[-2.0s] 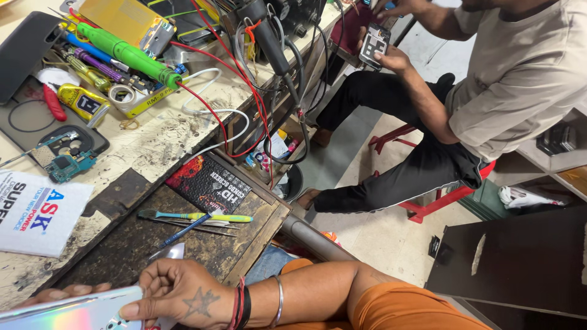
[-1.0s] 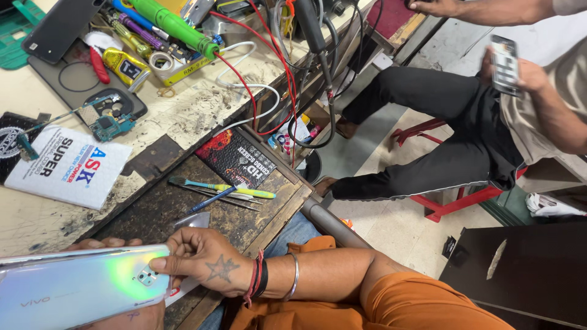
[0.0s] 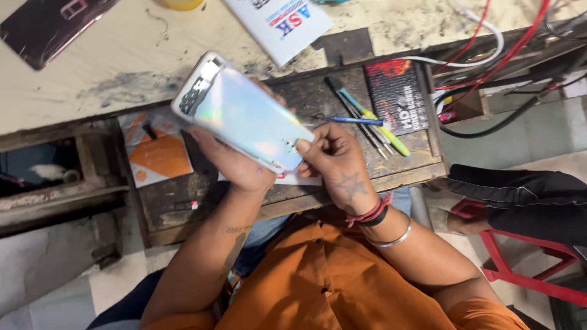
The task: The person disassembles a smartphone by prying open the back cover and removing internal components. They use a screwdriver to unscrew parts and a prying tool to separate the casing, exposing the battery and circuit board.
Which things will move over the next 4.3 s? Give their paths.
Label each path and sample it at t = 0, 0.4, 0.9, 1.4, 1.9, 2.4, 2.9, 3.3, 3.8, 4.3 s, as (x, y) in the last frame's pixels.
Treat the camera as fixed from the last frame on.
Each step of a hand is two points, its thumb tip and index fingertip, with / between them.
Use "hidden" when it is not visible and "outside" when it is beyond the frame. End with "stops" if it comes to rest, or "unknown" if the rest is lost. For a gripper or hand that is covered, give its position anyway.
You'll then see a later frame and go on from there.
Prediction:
smartphone body with battery: (237, 115) (249, 110) (246, 108) (239, 113) (276, 121) (266, 109) (254, 121) (254, 124) (249, 123) (247, 123)
iridescent phone back cover: (252, 119) (308, 78) (329, 50) (220, 34) (144, 66) (166, 94) stops
pink phone rim frame: (238, 115) (248, 111) (244, 110) (233, 115) (257, 130) (252, 119) (253, 124) (253, 127) (249, 126) (246, 126)
left hand: (184, 124)/(241, 83) (197, 117)/(253, 87) (197, 116)/(258, 86) (190, 131)/(241, 81) (234, 138)/(292, 91) (225, 124)/(280, 77) (214, 141)/(269, 100) (213, 145)/(269, 105) (207, 147)/(261, 103) (207, 149)/(258, 105)
right hand: (302, 143)/(309, 144) (351, 127)/(345, 121) (375, 70)/(369, 65) (285, 35)/(283, 18) (240, 58)/(218, 45) (318, 83)/(315, 75) (300, 143)/(308, 127) (297, 149)/(308, 138) (297, 144)/(304, 139) (290, 149)/(296, 141)

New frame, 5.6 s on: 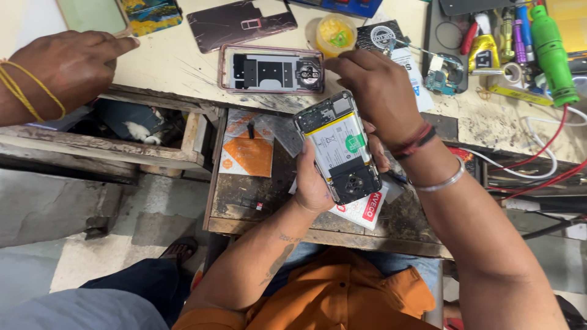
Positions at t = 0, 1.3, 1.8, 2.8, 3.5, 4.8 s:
smartphone body with battery: (338, 148) (360, 211) (337, 207) (331, 218) stops
pink phone rim frame: (272, 70) (237, 79) stops
blue precision screwdriver: (396, 177) (396, 177) (396, 177) (426, 215) (403, 226) hidden
white packet with red KVECO label: (353, 207) (333, 191) (333, 208) stops
left hand: (306, 139)/(370, 134) (304, 226)/(303, 150) (302, 231)/(298, 165) (323, 223)/(319, 168) (321, 240)/(317, 183) (309, 236)/(305, 179)
right hand: (342, 85)/(332, 65) (387, 212)/(396, 197) (358, 203)/(367, 191) (427, 223)/(420, 205) (411, 232)/(402, 220) (379, 229)/(380, 223)

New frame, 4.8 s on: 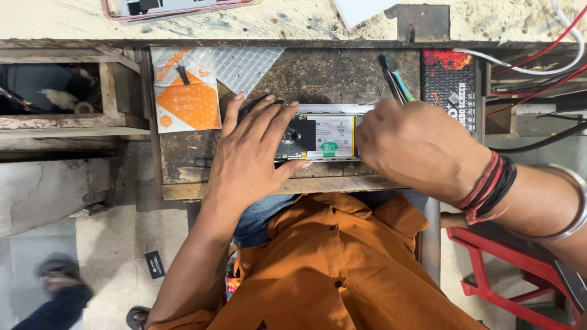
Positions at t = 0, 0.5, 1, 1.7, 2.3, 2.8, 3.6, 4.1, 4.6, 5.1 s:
blue precision screwdriver: hidden hidden hidden hidden (380, 124) (359, 128) (358, 152) (351, 148) (352, 144) (381, 150)
left hand: (306, 165)/(291, 103) (306, 156)/(289, 93) (299, 138)/(283, 78) (299, 151)/(283, 90) (327, 146)/(324, 124) (306, 135)/(311, 128) outside outside outside (285, 169)/(288, 132)
right hand: (380, 144)/(381, 137) (374, 130)/(377, 120) (366, 109)/(367, 98) (370, 119)/(370, 113) (381, 132)/(374, 118) (366, 132)/(366, 120) (363, 153)/(365, 147) (357, 150)/(361, 143) (358, 147)/(361, 137) (401, 160)/(392, 145)

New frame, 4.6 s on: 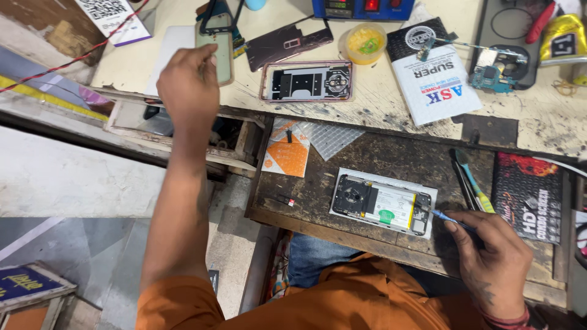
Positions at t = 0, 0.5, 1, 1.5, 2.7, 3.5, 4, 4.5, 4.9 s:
blue precision screwdriver: (446, 217) (475, 228) (489, 223) (480, 213) hidden hidden hidden hidden hidden
left hand: (217, 60)/(219, 49) (379, 221)/(389, 192) (388, 233)/(396, 203) (391, 230)/(399, 202) (392, 225)/(399, 196) stops
right hand: (452, 222)/(456, 213) (497, 244)/(488, 226) (501, 234)/(498, 220) (501, 225)/(491, 211) (476, 210)/(478, 207) (481, 208)/(484, 205) (478, 205)/(486, 203) (480, 206)/(484, 204) (477, 204)/(483, 198)

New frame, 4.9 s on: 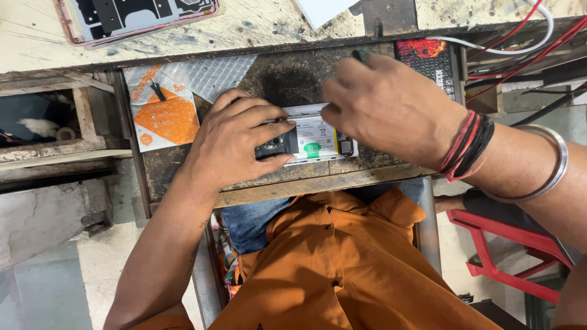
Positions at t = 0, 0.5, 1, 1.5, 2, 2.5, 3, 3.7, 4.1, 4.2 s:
blue precision screwdriver: hidden hidden (349, 113) (323, 124) (354, 109) (353, 109) (388, 120) (372, 124) hidden hidden
left hand: (289, 159)/(287, 126) (290, 157)/(288, 125) (293, 149)/(288, 118) (287, 135)/(282, 123) (120, 62)/(115, 51) outside (266, 169)/(252, 112) (276, 179)/(266, 126) stops
right hand: (359, 114)/(362, 105) (365, 115)/(360, 106) (366, 114)/(355, 107) (326, 128)/(326, 117) (356, 111)/(360, 104) (356, 112)/(362, 106) (389, 125)/(383, 113) (385, 130)/(375, 119) (380, 129)/(385, 124) (378, 128)/(383, 125)

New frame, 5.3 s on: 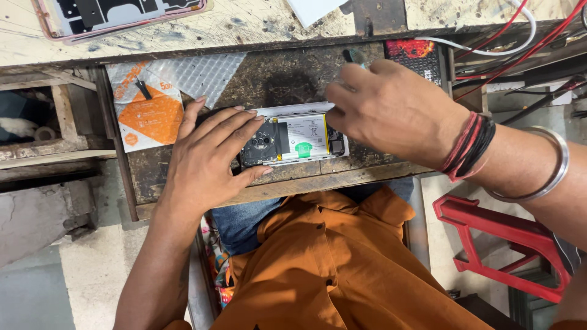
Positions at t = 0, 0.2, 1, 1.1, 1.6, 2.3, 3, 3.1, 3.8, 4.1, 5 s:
right hand: (365, 117)/(362, 108) (366, 117)/(365, 108) (367, 117)/(360, 107) (368, 115)/(363, 105) (376, 115)/(356, 111) (373, 112)/(365, 105) (366, 118)/(364, 111) (369, 117)/(364, 108) (376, 124)/(364, 116) (375, 124)/(365, 116) (360, 126)/(363, 120)

